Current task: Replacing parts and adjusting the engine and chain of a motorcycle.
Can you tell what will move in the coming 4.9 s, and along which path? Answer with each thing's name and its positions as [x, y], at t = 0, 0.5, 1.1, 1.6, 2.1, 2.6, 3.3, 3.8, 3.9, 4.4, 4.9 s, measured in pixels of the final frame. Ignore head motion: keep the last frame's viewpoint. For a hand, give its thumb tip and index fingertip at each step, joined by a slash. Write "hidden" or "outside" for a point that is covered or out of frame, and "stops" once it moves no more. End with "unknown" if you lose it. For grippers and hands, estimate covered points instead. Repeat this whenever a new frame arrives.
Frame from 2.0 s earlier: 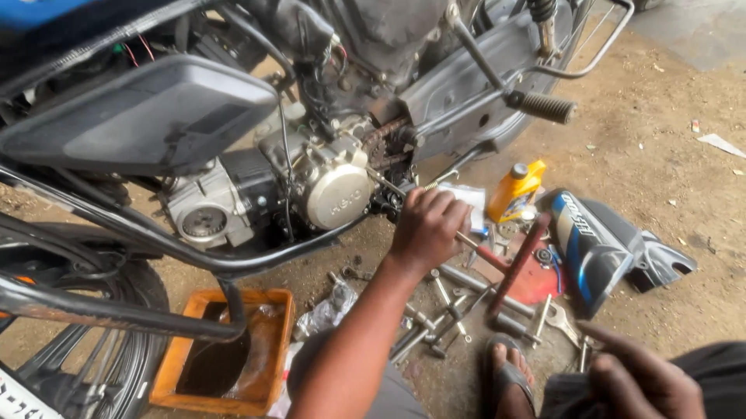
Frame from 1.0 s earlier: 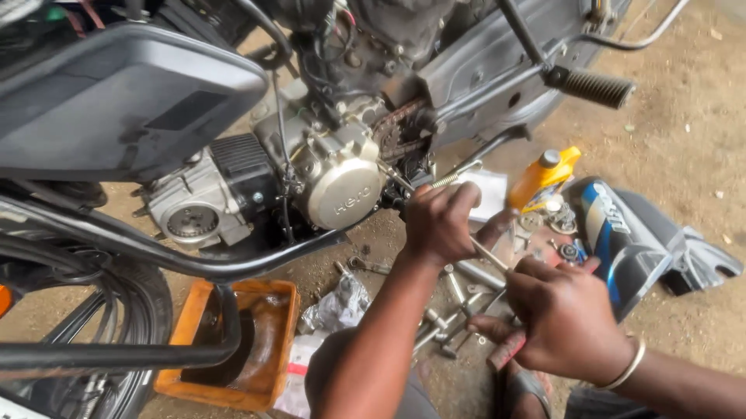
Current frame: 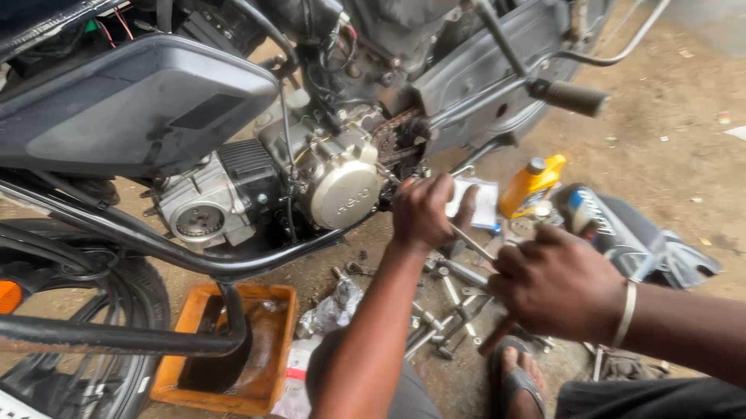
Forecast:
T-handle socket wrench with red handle: [471, 243] [476, 251] [472, 273] [473, 274] [466, 275] [471, 274] [466, 260] [466, 272] [465, 265] [461, 268] [467, 262]
left hand: [471, 186]/[451, 198] [466, 201]/[456, 207] [471, 239]/[461, 239] [480, 239]/[461, 232] [473, 251]/[469, 255] [467, 234]/[456, 245] [467, 228]/[449, 230] [448, 219]/[443, 207] [448, 219]/[443, 207] [449, 222]/[447, 216] [450, 223]/[451, 218]
right hand: [510, 307]/[517, 284] [511, 333]/[515, 314] [513, 332]/[512, 328] [493, 337]/[503, 325] [533, 321]/[533, 310] outside/[578, 391] outside/[520, 384] [509, 399]/[503, 358] [506, 389]/[511, 352] [574, 393]/[585, 341] [548, 326]/[528, 334]

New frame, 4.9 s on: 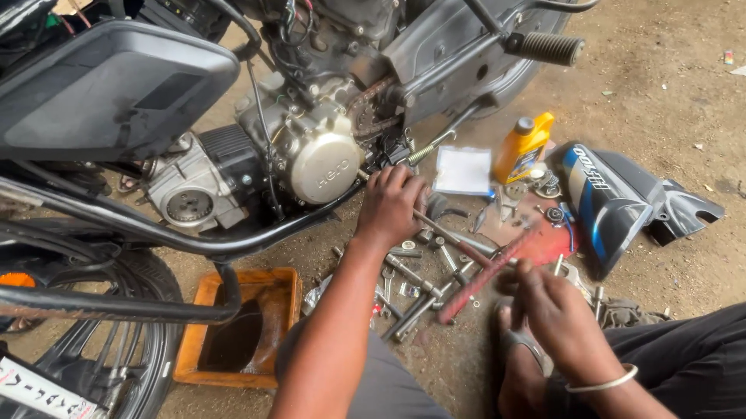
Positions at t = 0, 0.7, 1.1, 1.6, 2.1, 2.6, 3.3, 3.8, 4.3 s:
left hand: [418, 195]/[419, 189] [416, 190]/[414, 186] [414, 191]/[417, 182] [412, 189]/[414, 181] [412, 186]/[412, 182] [414, 186]/[411, 184] [414, 186]/[413, 184] [438, 249]/[435, 221] [464, 197]/[457, 198]
right hand: [516, 279]/[500, 291] [534, 303]/[542, 282] [473, 329]/[480, 297] [499, 298]/[520, 251] [488, 294]/[494, 268] [510, 292]/[511, 275] [488, 290]/[458, 256] [488, 272]/[493, 256] [480, 274]/[479, 263]

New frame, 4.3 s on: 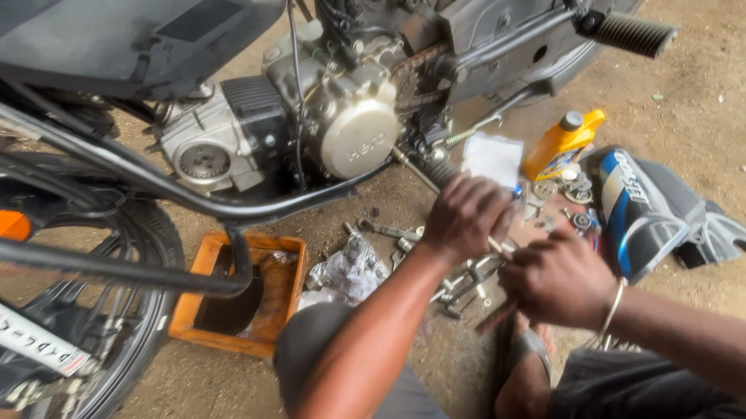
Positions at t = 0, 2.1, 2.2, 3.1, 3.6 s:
T-handle socket wrench with red handle: [478, 228] [427, 287] [415, 288] [400, 279] [402, 282]
left hand: [510, 202]/[499, 200] [429, 290]/[422, 279] [417, 284]/[396, 277] [389, 247]/[377, 243] [423, 262]/[407, 261]

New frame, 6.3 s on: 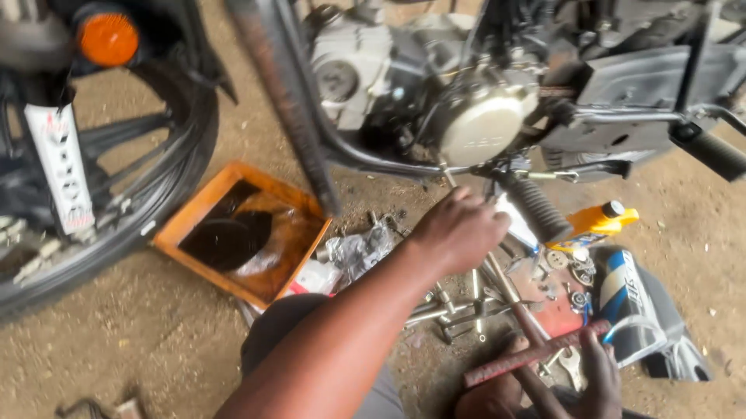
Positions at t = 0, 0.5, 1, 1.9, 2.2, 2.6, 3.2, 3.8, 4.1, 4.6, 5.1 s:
T-handle socket wrench with red handle: [498, 274] [492, 276] [504, 274] [511, 287] [526, 284] [517, 285] [486, 268] [536, 260] [536, 273] [536, 277] [530, 275]
left hand: [490, 220]/[483, 232] [469, 215]/[482, 225] [479, 221]/[498, 224] [486, 224]/[514, 219] [495, 230]/[517, 221] [535, 306]/[577, 256] [608, 376]/[568, 354] [631, 354]/[628, 278] [627, 337]/[605, 241] [536, 300]/[507, 268] [548, 348]/[525, 370]

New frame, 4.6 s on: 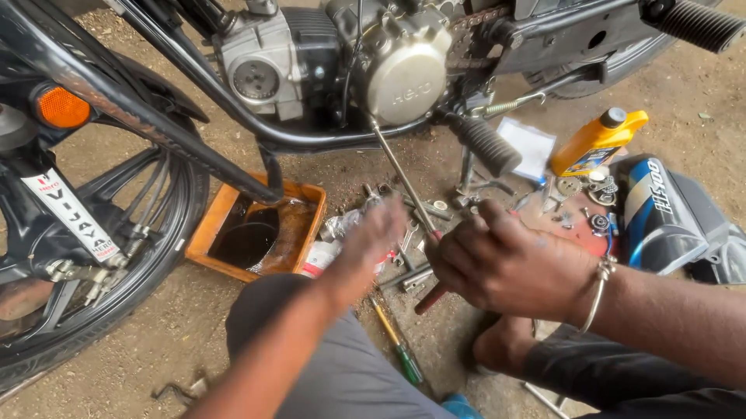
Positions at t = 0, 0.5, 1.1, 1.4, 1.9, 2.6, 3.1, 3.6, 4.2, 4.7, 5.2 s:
T-handle socket wrench with red handle: [417, 204] [417, 203] [426, 200] [421, 197] [429, 192] [431, 206] [422, 190] [422, 178] [429, 183] [464, 162] [474, 143]
left hand: [403, 224]/[410, 202] [445, 266]/[443, 293] [410, 247]/[435, 269] [361, 258]/[402, 262] [353, 259]/[383, 286] [392, 127]/[409, 140] [387, 102]/[403, 125] [366, 84]/[390, 96] [377, 89]/[387, 101] [401, 67]/[425, 69] [403, 57]/[428, 52]
right hand: [465, 271]/[430, 244] [458, 264]/[444, 225] [500, 286]/[493, 279] [471, 277]/[456, 268] [465, 291]/[461, 273] [484, 312]/[458, 281] [475, 284]/[464, 269] [464, 279]/[460, 259] [440, 291]/[460, 295] [502, 282]/[506, 257] [538, 236]/[542, 216]

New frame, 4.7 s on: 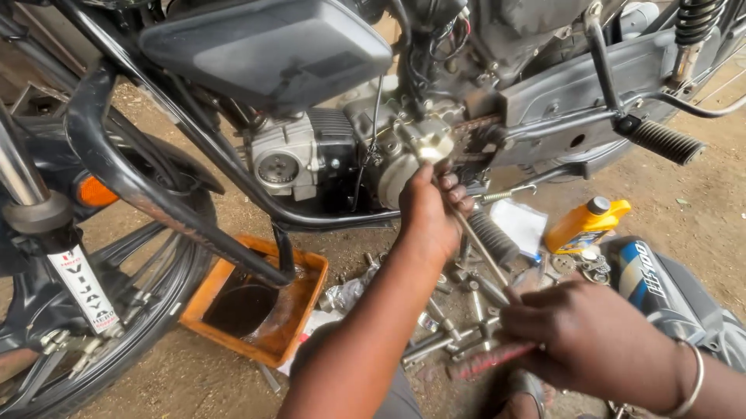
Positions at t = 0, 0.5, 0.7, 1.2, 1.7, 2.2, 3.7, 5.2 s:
T-handle socket wrench with red handle: [481, 249] [488, 231] [489, 229] [494, 237] [520, 239] [522, 229] [535, 259] [532, 264]
left hand: [426, 163]/[447, 168] [427, 152]/[449, 152] [422, 154]/[442, 161] [435, 150]/[446, 163] [460, 149]/[480, 156] [469, 162]/[491, 170] [479, 184]/[497, 193] [475, 205]/[486, 211]
right hand: [517, 360]/[519, 338] [545, 318]/[547, 299] [532, 317]/[538, 302] [532, 316]/[546, 306] [545, 319]/[571, 311] [585, 310]/[579, 287] [587, 327]/[590, 315] [591, 315]/[591, 305]

